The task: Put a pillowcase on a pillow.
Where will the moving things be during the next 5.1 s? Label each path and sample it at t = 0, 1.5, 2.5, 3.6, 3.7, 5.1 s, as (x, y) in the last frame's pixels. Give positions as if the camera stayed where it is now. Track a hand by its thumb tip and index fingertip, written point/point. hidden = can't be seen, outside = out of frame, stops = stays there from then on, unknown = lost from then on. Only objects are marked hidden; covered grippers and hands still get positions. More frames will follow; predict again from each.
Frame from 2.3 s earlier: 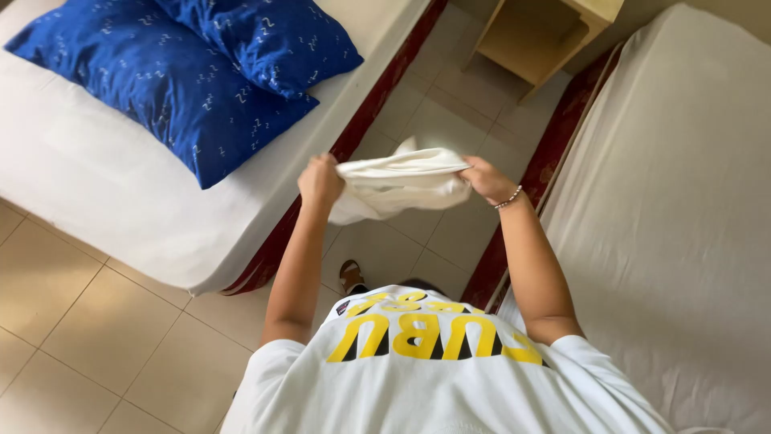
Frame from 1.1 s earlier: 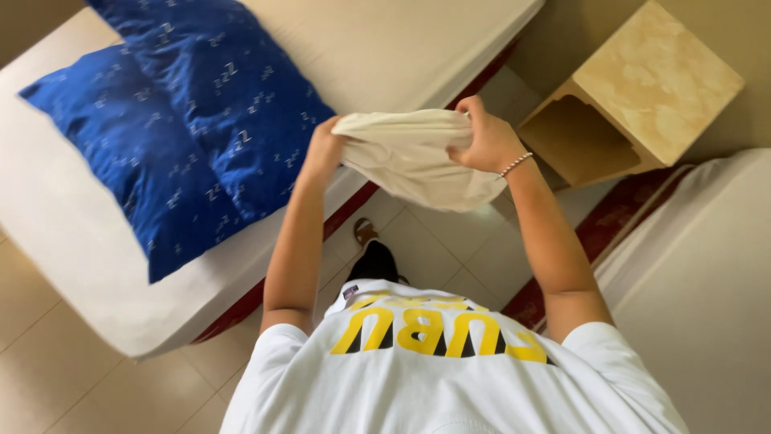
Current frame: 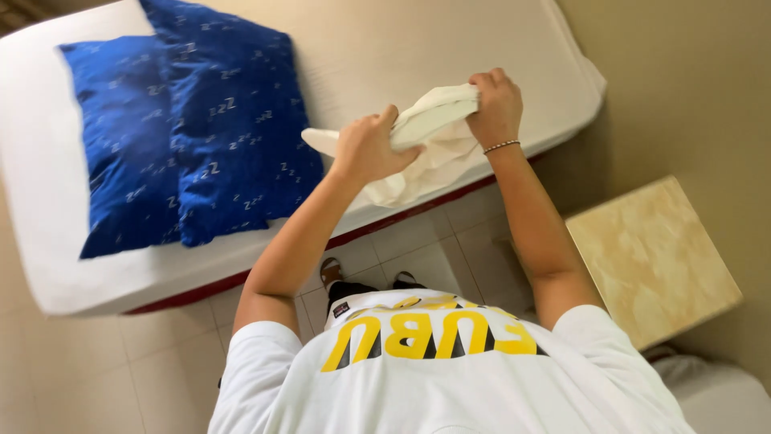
white pillowcase: (422, 142) (312, 136) (234, 248) (131, 171) (117, 175) (183, 159)
blue patterned pillow: (235, 127) (235, 127) (235, 127) (217, 231) (200, 235) (249, 220)
left hand: (409, 145)/(397, 125) (248, 120)/(244, 129) (147, 308)/(112, 313) (75, 243)/(56, 238) (73, 238)/(52, 234) (194, 265)/(162, 243)
right hand: (472, 95)/(472, 84) (358, 110)/(353, 115) (243, 170)/(237, 153) (211, 118)/(191, 88) (187, 148)/(137, 112) (223, 92)/(231, 81)

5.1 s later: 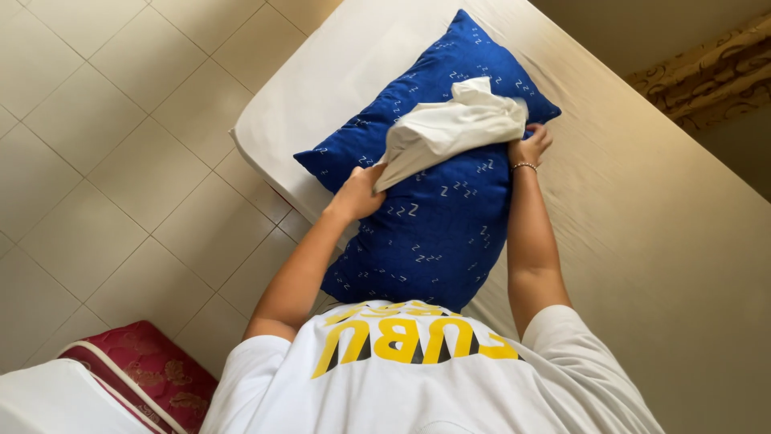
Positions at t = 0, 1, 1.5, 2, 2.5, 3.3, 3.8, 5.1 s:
white pillowcase: (452, 130) (409, 135) (417, 134) (428, 123) (424, 137) (404, 153) (419, 128) (468, 124)
blue patterned pillow: (434, 207) (411, 226) (411, 220) (413, 210) (408, 217) (396, 223) (410, 208) (435, 208)
left hand: (381, 190)/(387, 157) (489, 162)/(493, 159) (479, 168)/(489, 152) (401, 160)/(406, 140) (396, 166)/(398, 146) (306, 115)/(314, 138) (345, 172)/(341, 141) (411, 163)/(403, 141)
right hand: (515, 125)/(527, 125) (439, 175)/(441, 155) (474, 155)/(506, 133) (496, 132)/(507, 133) (478, 132)/(494, 128) (508, 162)/(498, 150) (497, 163)/(490, 149) (414, 63)/(423, 69)

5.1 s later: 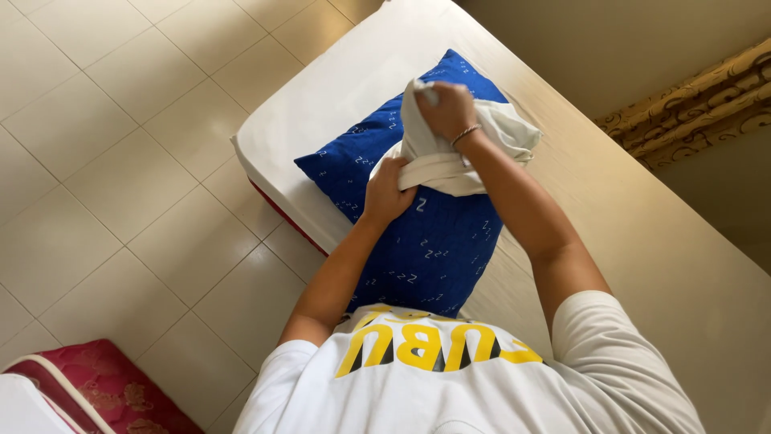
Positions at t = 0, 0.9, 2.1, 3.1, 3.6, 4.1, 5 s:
white pillowcase: (464, 145) (428, 148) (366, 145) (448, 114) (455, 136) (458, 150) (500, 104)
blue patterned pillow: (434, 223) (425, 230) (410, 227) (435, 205) (436, 199) (445, 177) (482, 177)
left hand: (413, 179)/(406, 159) (405, 211)/(397, 201) (456, 125)/(436, 129) (422, 150)/(424, 128) (445, 213)/(454, 203) (382, 260)/(383, 252) (466, 192)/(442, 150)
right hand: (415, 91)/(422, 98) (496, 153)/(495, 159) (443, 186)/(447, 175) (493, 201)/(491, 192) (384, 110)/(412, 66) (476, 38)/(487, 41) (528, 107)/(551, 113)

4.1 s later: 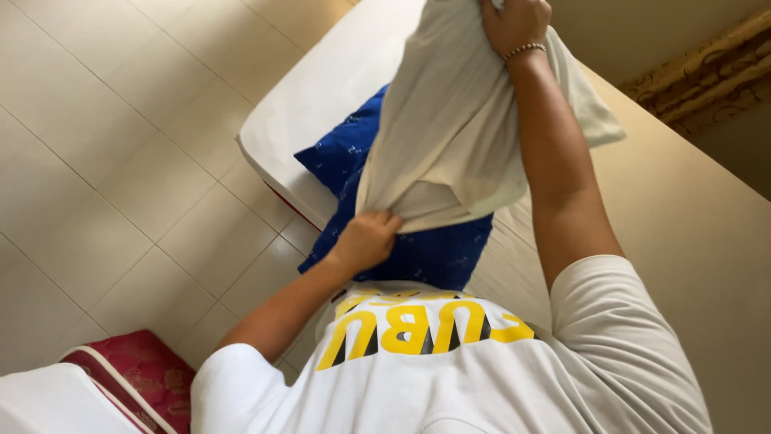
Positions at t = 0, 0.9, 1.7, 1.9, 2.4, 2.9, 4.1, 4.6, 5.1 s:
white pillowcase: (464, 121) (506, 67) (408, 94) (404, 89) (415, 84) (391, 95) (414, 83) (378, 101) (366, 96)
blue patterned pillow: (452, 151) (492, 148) (439, 166) (430, 167) (429, 158) (405, 173) (412, 127) (380, 149) (372, 150)
left hand: (393, 240)/(393, 231) (475, 165)/(447, 123) (372, 172)/(370, 166) (345, 144)/(345, 137) (379, 129)/(383, 124) (373, 144)/(378, 116) (430, 228)/(421, 211) (364, 212)/(355, 196) (408, 178)/(382, 152)
right hand: outside (537, 68)/(563, 72) (402, 167)/(415, 141) (403, 168)/(399, 151) (383, 214)/(377, 184) (381, 216)/(368, 209) unknown

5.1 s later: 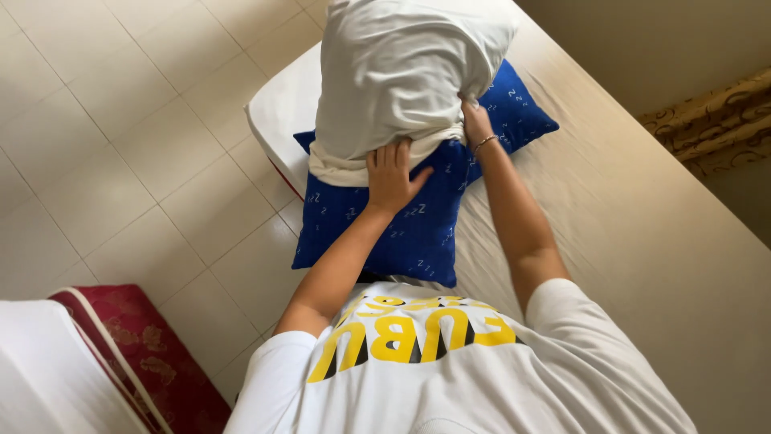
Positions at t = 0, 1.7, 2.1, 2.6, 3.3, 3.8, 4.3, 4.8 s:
white pillowcase: (398, 84) (429, 58) (408, 79) (410, 82) (397, 68) (391, 64) (510, 37) (425, 65)
blue patterned pillow: (392, 139) (429, 129) (412, 137) (411, 134) (381, 106) (369, 112) (459, 107) (427, 101)
left hand: (422, 171)/(403, 140) (342, 166)/(350, 160) (405, 156)/(405, 141) (447, 203)/(436, 191) (364, 166)/(362, 154) (417, 163)/(410, 123) (379, 74)/(371, 47) (356, 118)/(360, 114)

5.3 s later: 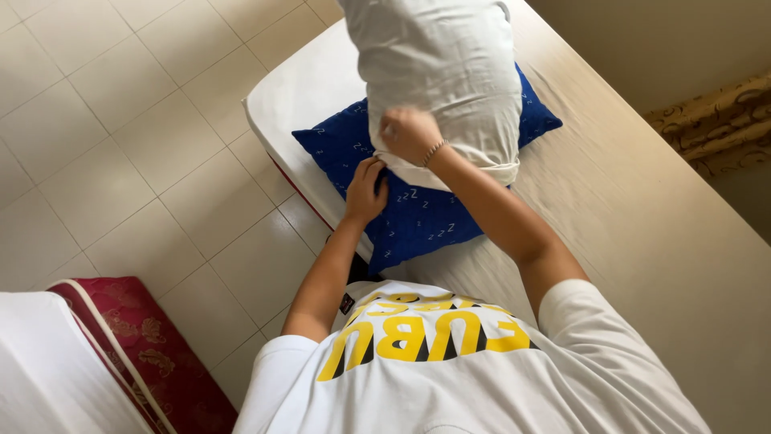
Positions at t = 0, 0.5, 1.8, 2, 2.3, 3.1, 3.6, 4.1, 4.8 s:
white pillowcase: (440, 84) (457, 89) (425, 73) (417, 75) (431, 87) (469, 51) (513, 71) (474, 97) (479, 80)
blue patterned pillow: (442, 111) (456, 119) (417, 109) (412, 105) (425, 102) (465, 83) (495, 112) (467, 125) (470, 109)
left hand: (383, 179)/(384, 161) (432, 169)/(432, 150) (429, 122)/(422, 93) (434, 132)/(439, 113) (440, 188)/(443, 189) (450, 184)/(393, 146) (422, 204)/(429, 199) (425, 164)/(426, 153) (456, 160)/(456, 151)
right hand: (382, 136)/(389, 134) (415, 105)/(422, 100) (451, 178)/(472, 150) (453, 172)/(480, 147) (471, 158)/(477, 144) (470, 105)/(477, 94) (376, 164)/(368, 153) (367, 205)/(364, 199) (439, 191)/(454, 166)

